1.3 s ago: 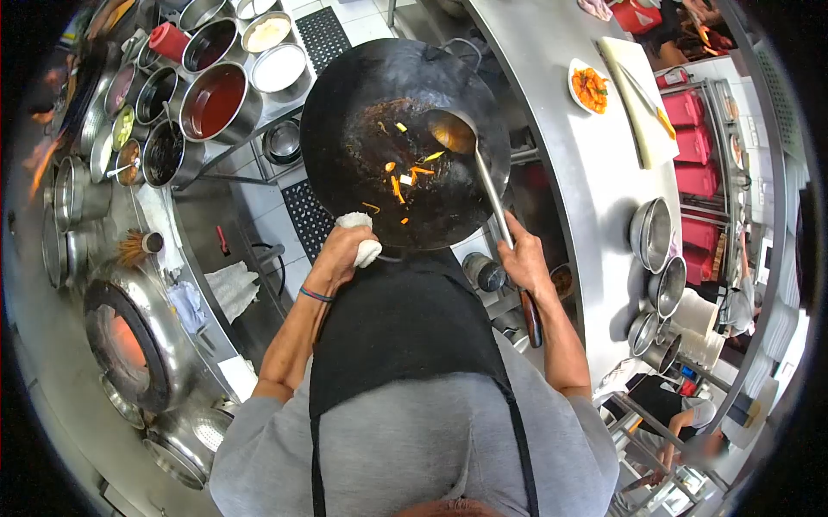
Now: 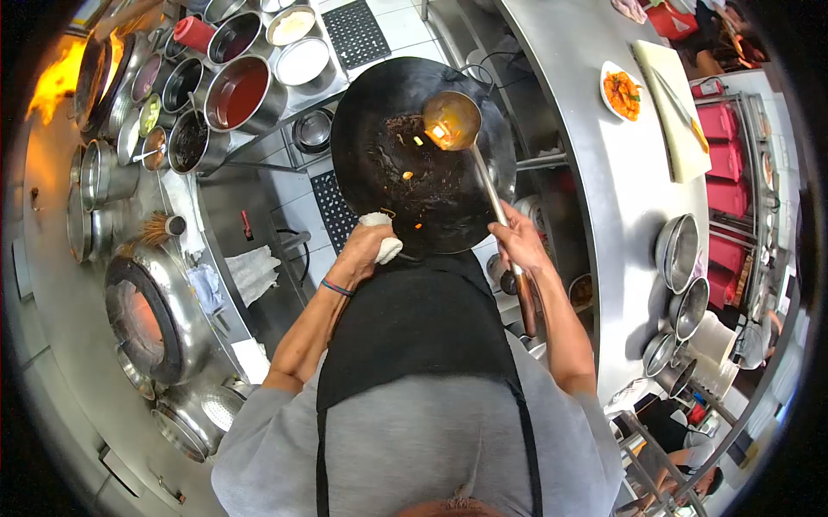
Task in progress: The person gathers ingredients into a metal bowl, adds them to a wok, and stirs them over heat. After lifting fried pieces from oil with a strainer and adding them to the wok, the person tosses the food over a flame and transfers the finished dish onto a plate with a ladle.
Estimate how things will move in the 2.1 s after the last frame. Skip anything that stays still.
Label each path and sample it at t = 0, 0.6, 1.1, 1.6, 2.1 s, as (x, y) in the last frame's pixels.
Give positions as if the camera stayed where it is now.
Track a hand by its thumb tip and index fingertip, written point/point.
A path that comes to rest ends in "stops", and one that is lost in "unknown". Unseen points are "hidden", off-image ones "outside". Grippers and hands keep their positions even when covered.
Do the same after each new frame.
large black wok: (423, 155) (429, 157) (448, 169) (440, 164) (445, 156)
long metal ladle with wooden grip: (490, 191) (462, 221) (493, 192) (642, 159) (649, 153)
orange stir-fried food pieces: (441, 131) (404, 183) (433, 114) (637, 92) hidden
left hand: (393, 231)/(393, 232) (404, 228)/(401, 231) (408, 226)/(410, 224) (398, 226)/(398, 227) (400, 220)/(398, 221)
right hand: (493, 229)/(492, 204) (486, 270)/(478, 244) (517, 249)/(504, 219) (629, 187)/(647, 169) (634, 189)/(651, 168)

